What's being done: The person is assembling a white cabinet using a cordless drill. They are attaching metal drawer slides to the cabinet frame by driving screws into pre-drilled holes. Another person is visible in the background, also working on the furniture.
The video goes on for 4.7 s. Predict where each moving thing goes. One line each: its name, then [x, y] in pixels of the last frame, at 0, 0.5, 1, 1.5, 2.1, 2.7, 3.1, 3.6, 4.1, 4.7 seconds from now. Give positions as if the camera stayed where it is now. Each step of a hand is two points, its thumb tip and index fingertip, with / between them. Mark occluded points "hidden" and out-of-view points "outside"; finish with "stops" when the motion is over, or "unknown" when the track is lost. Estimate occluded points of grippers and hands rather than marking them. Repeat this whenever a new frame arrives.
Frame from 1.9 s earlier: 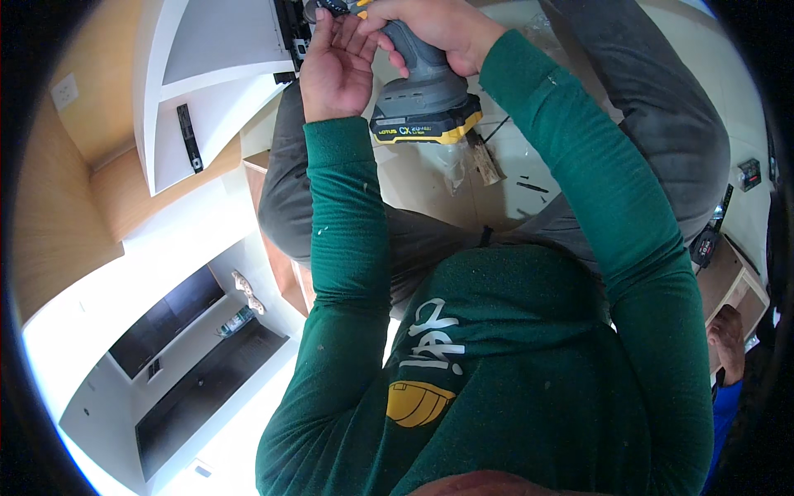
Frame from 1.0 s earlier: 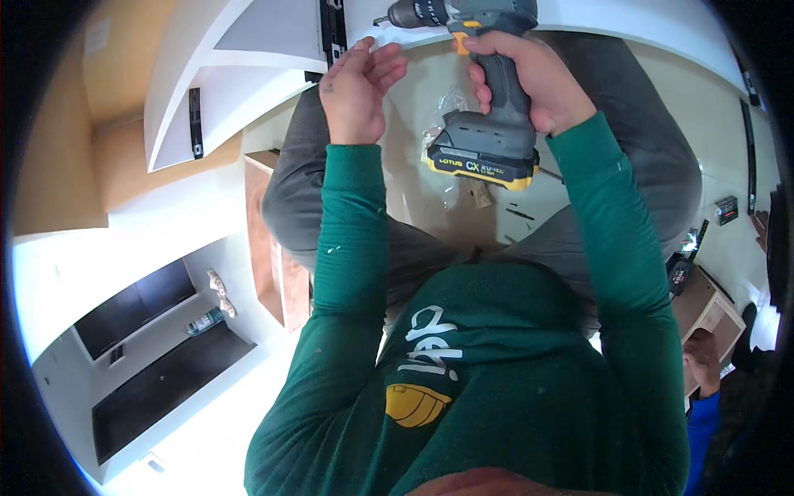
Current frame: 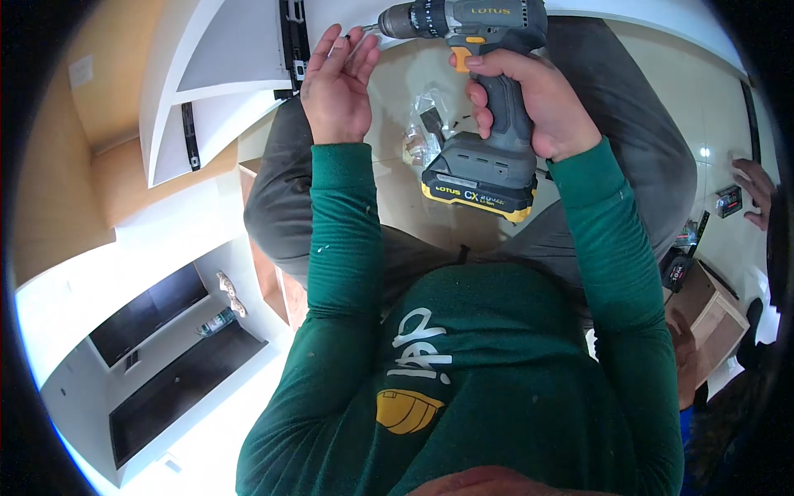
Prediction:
gray and yellow cordless drill: [494, 83] [492, 83] [492, 87] [494, 89] [480, 95] [470, 85] [438, 83] [399, 70] [395, 70] [390, 69]
small black screw: [357, 32] [351, 34] [347, 41] [347, 42] [346, 35] [336, 29] [313, 47] hidden hidden hidden
short screwdriver bit: [371, 27] [364, 29] [357, 38] [357, 40] [352, 36] [351, 27] [324, 44] [309, 43] hidden hidden
left hand: [339, 44]/[337, 30] [343, 39]/[333, 22] [339, 44]/[330, 20] [338, 46]/[346, 37] [334, 38]/[343, 34] [395, 21]/[420, 31] [355, 32]/[379, 47] [331, 28]/[362, 45] [326, 28]/[357, 45] [317, 31]/[350, 49]
right hand: [473, 57]/[465, 76] [470, 65]/[445, 66] [466, 66]/[452, 79] [470, 75]/[453, 80] [457, 80]/[444, 80] [455, 65]/[438, 75] [422, 64]/[420, 67] [380, 47]/[382, 58] [371, 50]/[375, 59] [365, 43]/[362, 57]

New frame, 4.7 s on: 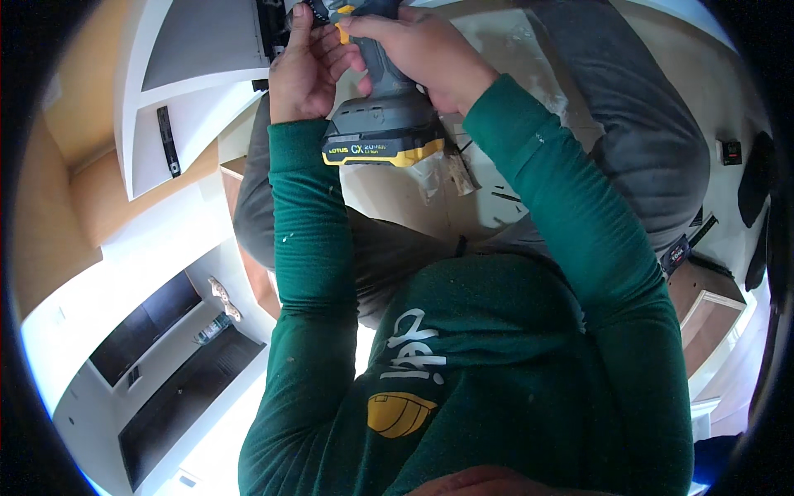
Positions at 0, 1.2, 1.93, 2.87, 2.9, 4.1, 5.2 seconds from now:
gray and yellow cordless drill: [377, 50] [379, 42] [378, 42] [379, 40] [377, 39] [392, 32] [390, 33]
left hand: [294, 14]/[331, 32] [300, 11]/[339, 31] [298, 12]/[335, 34] [301, 6]/[322, 27] [300, 2]/[315, 23] outside outside
right hand: [349, 21]/[346, 37] [346, 1]/[336, 33] outside/[337, 33] [344, 3]/[344, 31] [344, 3]/[346, 31] outside/[358, 27] outside/[356, 28]

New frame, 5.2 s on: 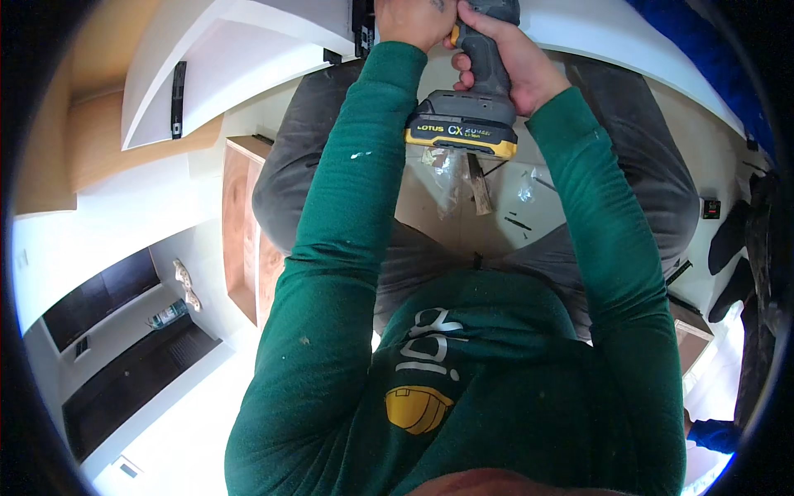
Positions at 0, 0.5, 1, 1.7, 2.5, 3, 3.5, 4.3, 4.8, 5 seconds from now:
gray and yellow cordless drill: [479, 56] [477, 53] [473, 53] [474, 50] [467, 51] [517, 90] [540, 188] [536, 166] [449, 182] [474, 209]
short screwdriver bit: hidden hidden hidden hidden hidden hidden [452, 114] [468, 81] [400, 113] [371, 130]
left hand: outside outside [445, 11]/outside [444, 10]/outside outside [442, 31]/[419, 11] [360, 44]/[344, 69] [366, 79]/[340, 93] [389, 108]/[435, 105] [369, 132]/[421, 129]
right hand: [464, 5]/[459, 40] [461, 6]/[457, 40] [452, 6]/[443, 43] [451, 4]/[440, 40] [446, 5]/[440, 38] [512, 50]/[483, 71] [529, 222]/[529, 161] [529, 197]/[539, 154] [447, 208]/[461, 155] [464, 216]/[459, 187]

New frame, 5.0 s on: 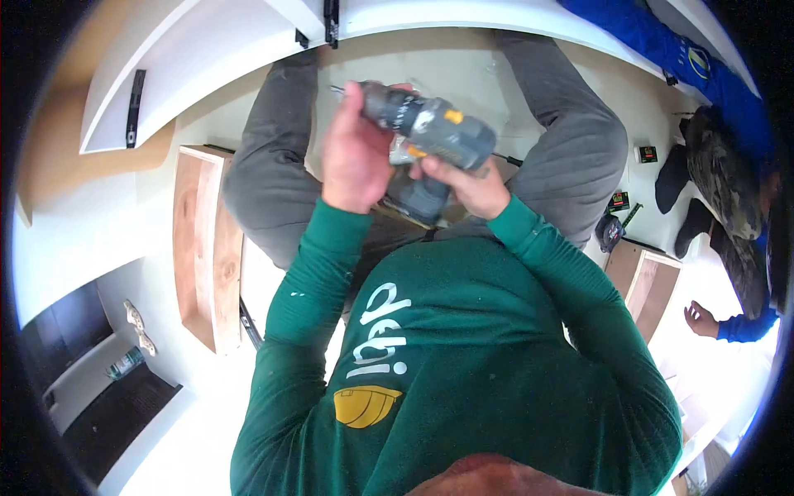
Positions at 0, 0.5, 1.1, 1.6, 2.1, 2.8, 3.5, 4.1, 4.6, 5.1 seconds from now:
gray and yellow cordless drill: [434, 151] [492, 147] [494, 151] [540, 138] [593, 138] [562, 129] [539, 111] [544, 98] [536, 101] [510, 118]
short screwdriver bit: [337, 89] [397, 62] hidden hidden hidden hidden hidden hidden hidden hidden
thin twist drill bit: hidden hidden hidden hidden hidden [439, 85] [467, 17] [480, 16] [442, 9] [398, 31]
left hand: [339, 86]/[382, 85] [431, 41]/[447, 54] [450, 65]/[465, 82] [448, 22]/[490, 34] [440, 113]/[422, 105] [434, 88]/[438, 84] [461, 16]/[478, 19] [466, 13]/[493, 20] [439, 12]/[471, 12] [408, 36]/[444, 33]
right hand: [425, 164]/[416, 140] [472, 149]/[472, 113] [473, 160]/[478, 145] [526, 139]/[531, 111] [607, 132]/[597, 101] [581, 137]/[546, 106] [546, 131]/[532, 107] [553, 135]/[545, 105] [556, 101]/[512, 88] [507, 122]/[493, 103]

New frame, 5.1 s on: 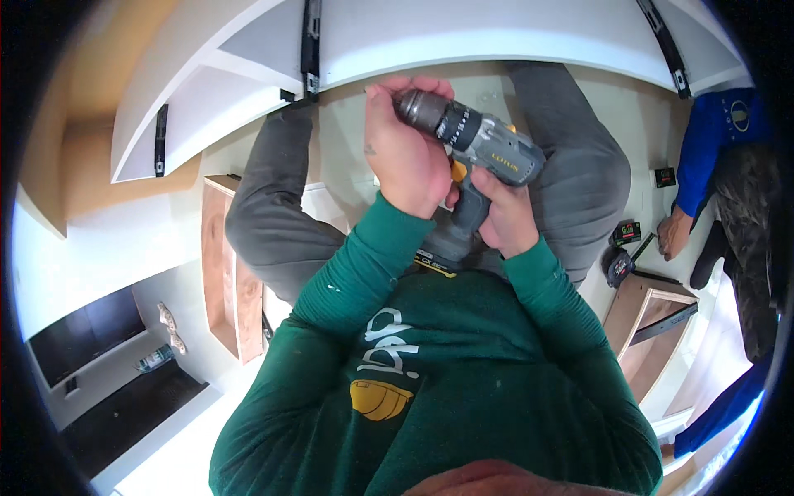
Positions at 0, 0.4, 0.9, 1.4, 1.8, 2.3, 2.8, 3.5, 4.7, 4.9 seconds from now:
gray and yellow cordless drill: [478, 167] [439, 180] [444, 181] [446, 185] [415, 192] [398, 202] [418, 199] [388, 11] [346, 7] [346, 8]
thin twist drill bit: [355, 90] [333, 110] [338, 111] [336, 111] [319, 132] [299, 159] hidden hidden hidden hidden
left hand: [367, 92]/[403, 83] [329, 115]/[363, 105] [334, 116]/[369, 107] [334, 116]/[371, 108] [331, 123]/[358, 137] [325, 146]/[331, 160] [327, 118]/[354, 124] [236, 53]/[223, 47] [222, 60]/[214, 55] [221, 63]/[213, 57]
right hand: [473, 173]/[465, 149] [436, 198]/[444, 153] [434, 201]/[452, 143] [432, 203]/[448, 144] [405, 211]/[417, 149] [393, 225]/[394, 197] [412, 206]/[403, 186] outside outside outside

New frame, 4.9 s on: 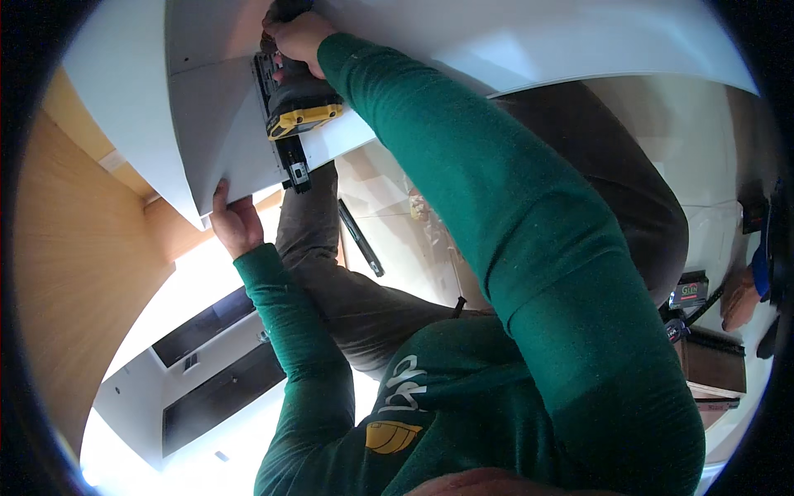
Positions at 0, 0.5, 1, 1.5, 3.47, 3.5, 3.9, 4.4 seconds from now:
gray and yellow cordless drill: [298, 72] [295, 70] [296, 65] [297, 68] [403, 106] [405, 119] [381, 292] [394, 288]
left hand: [222, 183]/[217, 172] [223, 182]/[218, 171] [224, 180]/[216, 169] [223, 178]/[217, 169] [237, 206]/[238, 198] [243, 221]/[248, 214] [278, 250]/[296, 236] [338, 234]/[354, 252]
right hand: [259, 24]/[268, 39] [261, 27]/[267, 40] [261, 21]/[266, 45] [261, 25]/[262, 40] [333, 24]/[340, 57] [346, 41]/[350, 75] [391, 270]/[385, 235] [406, 298]/[384, 265]

